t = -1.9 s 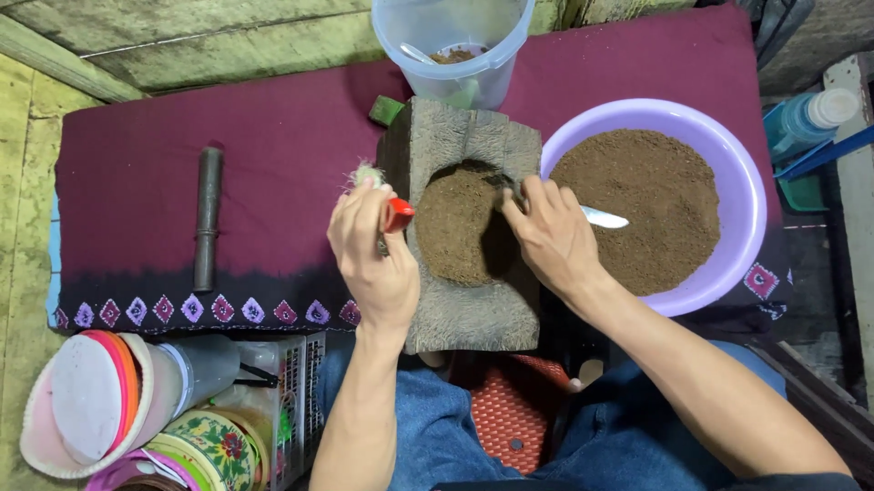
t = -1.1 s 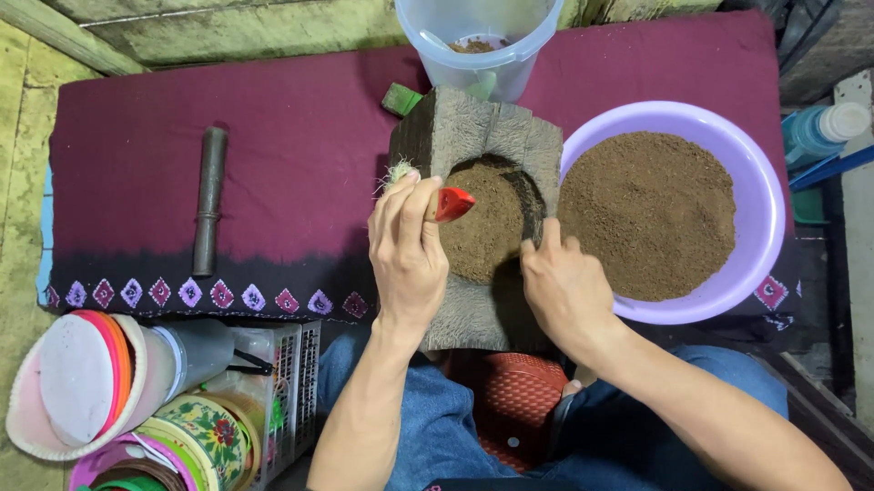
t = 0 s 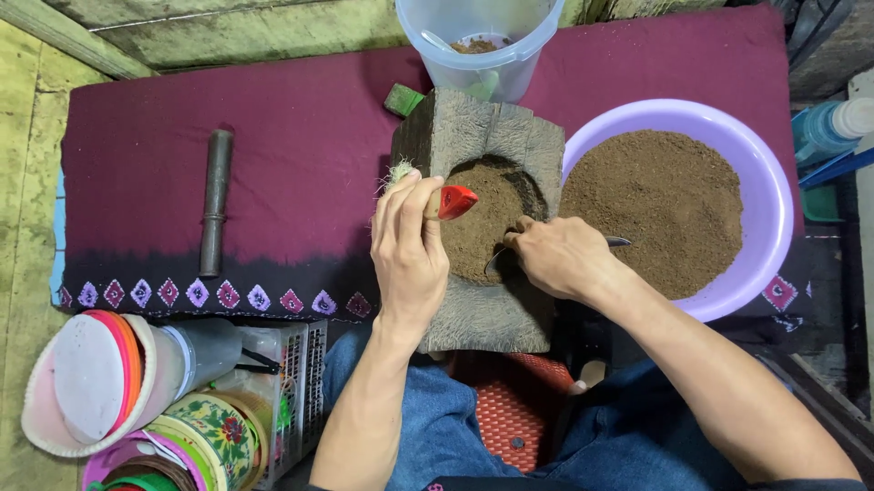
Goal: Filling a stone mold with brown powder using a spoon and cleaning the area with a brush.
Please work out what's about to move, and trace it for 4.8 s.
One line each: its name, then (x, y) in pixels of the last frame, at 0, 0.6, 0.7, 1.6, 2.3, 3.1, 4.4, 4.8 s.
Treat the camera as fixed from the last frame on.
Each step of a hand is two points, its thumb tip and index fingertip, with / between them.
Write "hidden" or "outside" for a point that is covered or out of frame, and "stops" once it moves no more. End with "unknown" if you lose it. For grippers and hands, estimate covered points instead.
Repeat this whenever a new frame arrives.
paintbrush with red-tipped handle: (425, 194) (424, 191) (424, 191) (428, 198) (419, 214) (538, 217) (414, 186) (416, 187)
metal spoon: (553, 251) (525, 269) (526, 266) (498, 253) (514, 242) (671, 207) (539, 233) (541, 264)
left hand: (438, 202)/(441, 177) (437, 200)/(442, 177) (438, 200)/(442, 177) (436, 209)/(448, 180) (428, 225)/(406, 188) (540, 233)/(535, 189) (431, 195)/(427, 180) (433, 197)/(432, 183)
right hand: (535, 241)/(530, 244) (512, 275)/(516, 271) (508, 275)/(515, 272) (497, 265)/(508, 260) (508, 242)/(520, 255) (684, 210)/(669, 195) (544, 218)/(532, 217) (534, 250)/(524, 250)

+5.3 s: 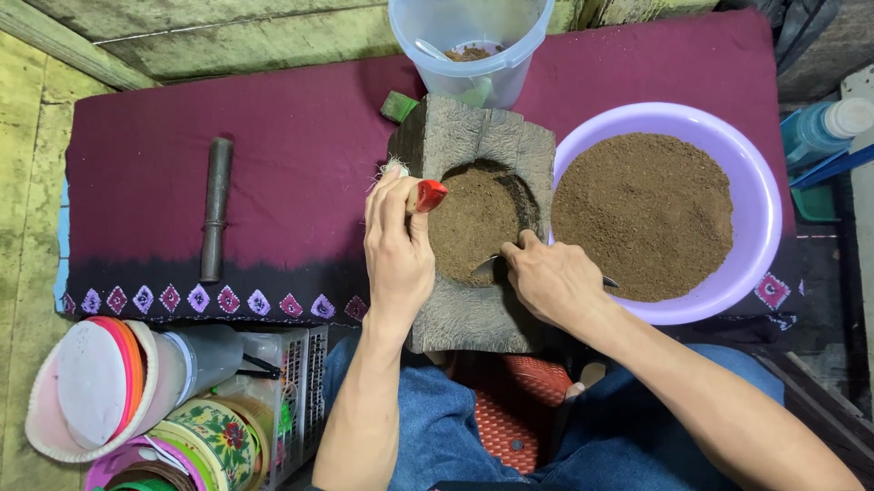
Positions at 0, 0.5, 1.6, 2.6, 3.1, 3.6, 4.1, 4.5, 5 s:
paintbrush with red-tipped handle: (410, 188) (408, 187) (410, 189) (427, 252) (499, 208) (399, 181) (406, 185) (398, 197) (403, 197)
metal spoon: (535, 269) (530, 268) (514, 264) (596, 223) (709, 214) (552, 208) (513, 206) (528, 254) (508, 185)
left hand: (427, 199)/(426, 185) (426, 197)/(423, 187) (426, 195)/(425, 194) (463, 271)/(446, 216) (511, 218)/(510, 209) (415, 187)/(413, 183) (424, 191)/(423, 193) (417, 196)/(416, 201) (419, 204)/(421, 211)
right hand: (521, 269)/(520, 260) (508, 255)/(515, 257) (497, 265)/(511, 277) (594, 220)/(588, 227) (701, 199)/(686, 181) (555, 203)/(545, 194) (521, 201)/(516, 184) (529, 244)/(517, 233) (513, 194)/(510, 190)

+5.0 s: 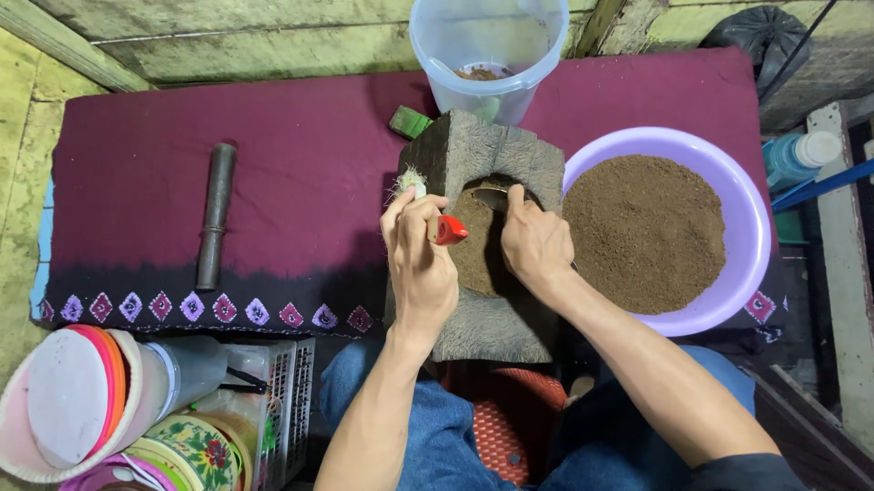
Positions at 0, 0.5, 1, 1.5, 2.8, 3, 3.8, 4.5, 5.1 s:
paintbrush with red-tipped handle: (427, 209) (429, 211) (424, 210) (426, 211) (426, 226) stops
metal spoon: (516, 202) (522, 271) (515, 204) (500, 253) (520, 203) (515, 201) (516, 202) (498, 247) (502, 214)
left hand: (443, 216)/(445, 222) (443, 215)/(445, 221) (444, 216)/(447, 214) (455, 217)/(449, 215) (463, 228)/(444, 229) (459, 224)/(444, 227) (453, 224)/(444, 227) stops
right hand: (521, 210)/(518, 207) (523, 268)/(513, 260) (527, 206)/(513, 193) (521, 255)/(497, 242) (537, 215)/(522, 200) (532, 215)/(518, 201) (530, 212)/(518, 201) (521, 255)/(500, 242) (517, 227)/(503, 216)

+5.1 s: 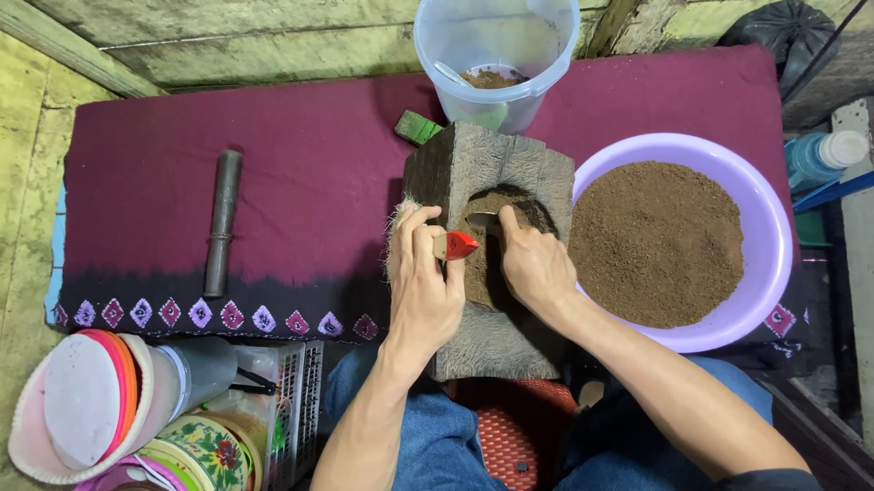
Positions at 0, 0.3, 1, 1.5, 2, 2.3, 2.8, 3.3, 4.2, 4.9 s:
metal spoon: (508, 225) (495, 260) (497, 239) (508, 213) (494, 261) (512, 215) (502, 265) (496, 226) (537, 232) (535, 287)
right hand: (524, 239)/(509, 226) (518, 274)/(495, 261) (507, 243)/(500, 241) (525, 215)/(508, 204) (519, 255)/(487, 247) (517, 213)/(512, 211) (516, 260)/(491, 251) (512, 229)/(492, 222) (538, 223)/(531, 219) (531, 280)/(519, 278)

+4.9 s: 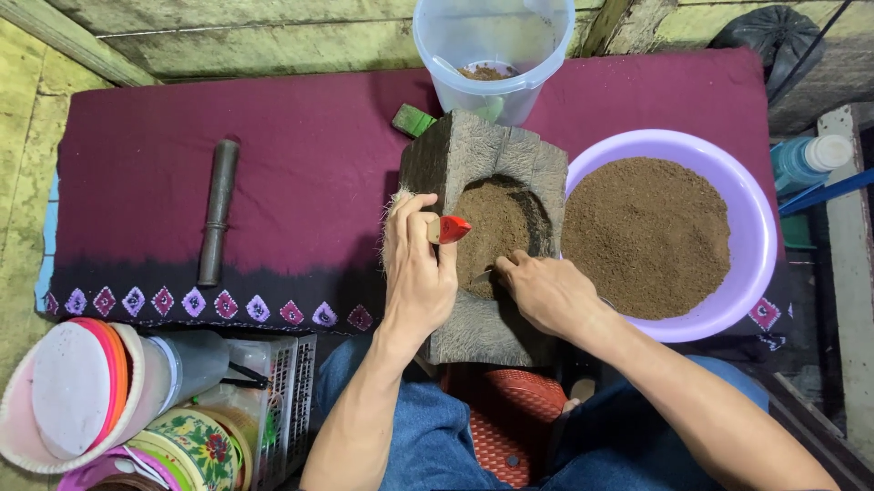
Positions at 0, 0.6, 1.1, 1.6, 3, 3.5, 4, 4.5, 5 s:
paintbrush with red-tipped handle: (426, 228) (425, 225) (404, 211) (531, 287) (417, 255) (431, 224) stops
metal spoon: (530, 280) (510, 279) (515, 261) (631, 228) (555, 216) (536, 242) (552, 282) (527, 279) (493, 277)
left hand: (450, 226)/(443, 230) (448, 227)/(443, 226) (418, 224)/(426, 226) (516, 312)/(519, 243) (429, 241)/(415, 255) (436, 227)/(440, 234) stops
right hand: (525, 272)/(514, 271) (505, 296)/(511, 286) (506, 267)/(516, 278) (623, 234)/(625, 225) (559, 220)/(553, 209) (544, 241)/(531, 234) (529, 275)/(522, 271) (512, 298)/(520, 288) (480, 291)/(490, 289)

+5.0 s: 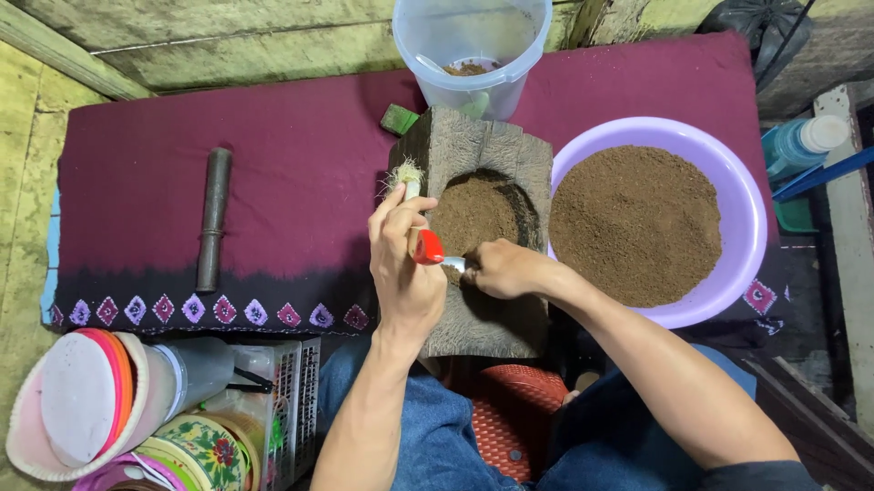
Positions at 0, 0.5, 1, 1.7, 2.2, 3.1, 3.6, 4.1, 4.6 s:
paintbrush with red-tipped handle: (417, 217) (378, 261) (520, 231) (543, 218) (603, 253) (584, 260) (587, 258) (576, 252) (562, 249)
metal spoon: (485, 270) (547, 234) (657, 222) (700, 227) (691, 269) (713, 269) (691, 254) (696, 246) (651, 241)
left hand: (419, 222)/(427, 221) (414, 256)/(341, 234) (515, 240)/(521, 218) (555, 233)/(539, 205) (622, 258)/(622, 239) (605, 264)/(596, 245) (606, 260)/(595, 243) (597, 252)/(572, 237) (581, 249)/(552, 238)
right hand: (472, 284)/(483, 282) (541, 240)/(538, 237) (644, 231)/(648, 229) (699, 235)/(689, 219) (646, 250)/(647, 231) (669, 255)/(668, 255) (657, 253)/(651, 249) (671, 234)/(667, 237) (616, 246)/(614, 235)

